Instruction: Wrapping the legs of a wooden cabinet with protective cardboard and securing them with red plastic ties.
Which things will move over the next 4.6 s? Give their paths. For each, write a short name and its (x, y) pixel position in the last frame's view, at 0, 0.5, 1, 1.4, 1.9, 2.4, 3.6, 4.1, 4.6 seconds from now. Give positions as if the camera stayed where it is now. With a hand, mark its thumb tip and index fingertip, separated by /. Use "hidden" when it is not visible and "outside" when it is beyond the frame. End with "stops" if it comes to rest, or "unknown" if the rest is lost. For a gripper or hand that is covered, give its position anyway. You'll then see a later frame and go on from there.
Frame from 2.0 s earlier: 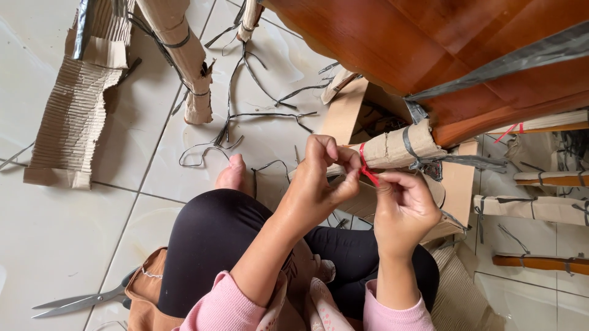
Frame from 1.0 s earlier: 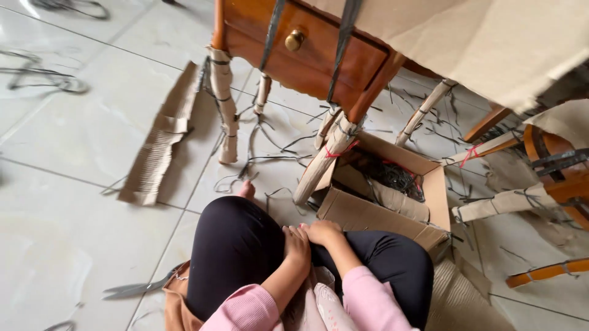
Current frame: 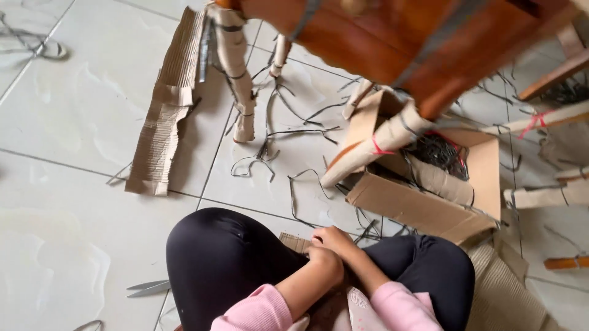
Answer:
gray plastic tie with frayed end: (257, 160) (257, 160) (261, 181) (335, 175) (370, 202) (356, 198) (345, 143) (352, 165) (362, 166)
left hand: (333, 273)/(332, 260) (349, 270)/(334, 264) (381, 287)/(354, 287) (350, 254)/(345, 247) (340, 198)/(338, 203) (354, 193)/(354, 196) (333, 135)/(336, 129) (357, 168)/(354, 167) (352, 162)/(360, 161)
right hand: (314, 240)/(315, 244) (272, 173)/(270, 171) (264, 181)/(263, 181) (350, 174)/(347, 170) (397, 194)/(394, 192) (363, 208)/(359, 198) (373, 154)/(370, 153) (367, 173)/(363, 171) (357, 180)/(356, 178)

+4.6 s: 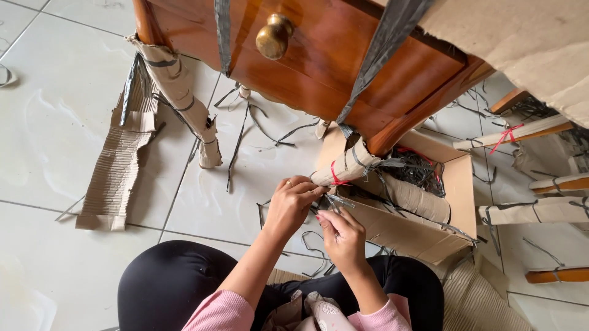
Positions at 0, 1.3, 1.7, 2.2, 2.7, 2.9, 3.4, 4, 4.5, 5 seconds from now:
gray plastic tie with frayed end: (326, 197) (319, 183) (314, 188) (310, 192) (315, 186) (314, 187) (315, 187) (318, 192) stops
left hand: (316, 193)/(324, 191) (315, 181)/(312, 178) (308, 193)/(311, 196) (298, 190)/(306, 190) (287, 183)/(294, 184) (288, 178)/(297, 185) (308, 194)/(308, 189) (321, 197)/(317, 192) stops
right hand: (320, 214)/(318, 212) (327, 196)/(317, 194) (324, 201)/(319, 200) (318, 202)/(316, 202) (343, 183)/(340, 185) (343, 187)/(342, 186) (329, 205)/(328, 202) (322, 213)/(322, 207) (319, 211)/(313, 212) (318, 197)/(321, 195)

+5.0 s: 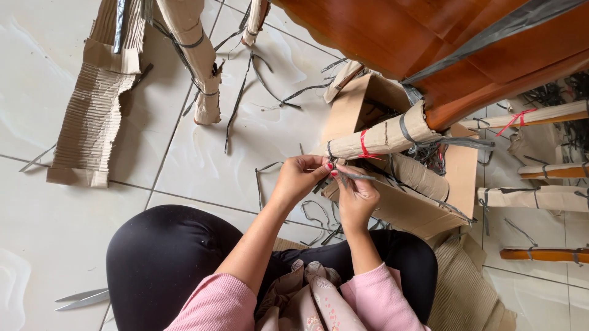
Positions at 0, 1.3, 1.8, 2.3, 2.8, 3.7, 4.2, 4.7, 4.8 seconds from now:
gray plastic tie with frayed end: (333, 165) (331, 164) (329, 164) (329, 167) (329, 164) (330, 164) (329, 159) (331, 159) (329, 154)
left hand: (333, 167)/(331, 163) (331, 165)/(331, 164) (324, 163)/(326, 160) (324, 165)/(326, 163) (325, 165)/(328, 164) (329, 167)/(327, 164) (325, 155)/(323, 153) (325, 163)/(322, 162) (320, 194)/(314, 184)
right hand: (334, 168)/(338, 166) (330, 167)/(336, 165) (339, 166)/(340, 170) (327, 181)/(335, 167) (334, 167)/(336, 167) (331, 170)/(331, 164) (349, 163)/(349, 167) (344, 163)/(343, 162) (334, 175)/(332, 175)

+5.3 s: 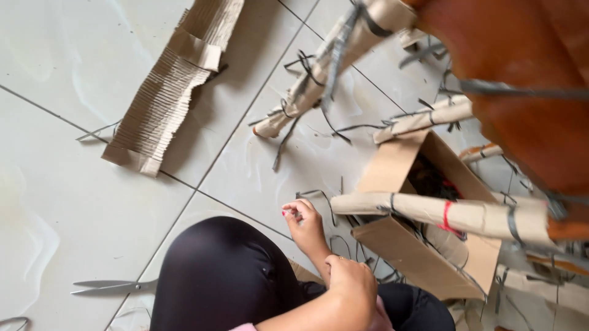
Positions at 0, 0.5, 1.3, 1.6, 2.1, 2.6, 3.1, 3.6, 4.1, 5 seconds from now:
gray plastic tie: (285, 141) (277, 150) (392, 263) (390, 267) (397, 238) (412, 222) (386, 208) (356, 187) (352, 201) (362, 219)
left hand: (372, 302)/(358, 276) (371, 270)/(359, 253) (374, 259)/(376, 265) (388, 253)/(394, 261) (360, 224)/(364, 221) (356, 210)/(355, 195) (363, 198)/(348, 189) (363, 186)/(365, 185) (335, 187)/(341, 187) (353, 216)/(361, 216)
right hand: (286, 213)/(283, 209) (260, 190)/(274, 167) (409, 287)/(399, 266) (384, 274)/(384, 252) (426, 258)/(418, 254) (454, 260)/(450, 254) (415, 217)/(415, 212) (384, 212)/(382, 213) (374, 216)/(368, 213) (364, 227)/(362, 226)

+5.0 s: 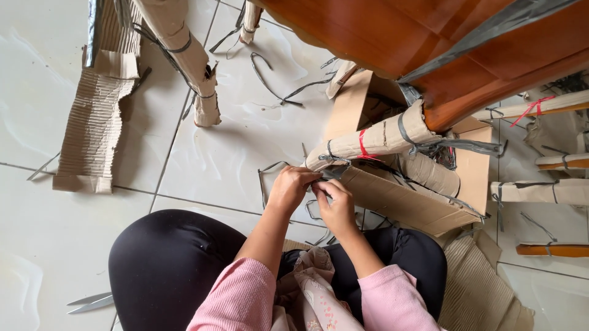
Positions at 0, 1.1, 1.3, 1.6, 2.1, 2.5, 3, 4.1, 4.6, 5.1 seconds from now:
gray plastic tie: (313, 179) (306, 177) (310, 174) (309, 175) (312, 167) stops
left hand: (313, 180)/(321, 177) (296, 160)/(296, 168) (312, 179)/(312, 184) (286, 167)/(296, 166) (283, 158)/(294, 163) (314, 172)/(311, 170) (317, 172)/(315, 170) (310, 177)/(311, 173) (313, 174)/(310, 176) (315, 176)/(313, 175)
right hand: (317, 187)/(314, 186) (313, 184)/(309, 183) (313, 185)/(309, 183) (320, 181)/(317, 178) (331, 165)/(329, 175) (330, 176)/(328, 172) (317, 190)/(315, 186) (312, 170)/(320, 168) (310, 175)/(318, 170) (316, 175)/(319, 168)

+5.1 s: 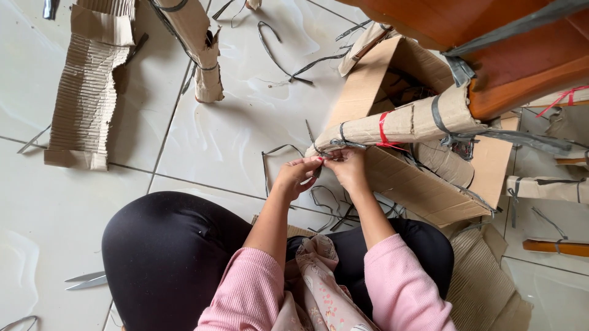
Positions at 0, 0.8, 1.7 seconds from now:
left hand: (322, 162)/(319, 160) (323, 160)/(323, 158) (317, 148)/(316, 149)
right hand: (322, 160)/(325, 152) (323, 165)/(324, 161) (336, 154)/(337, 152)

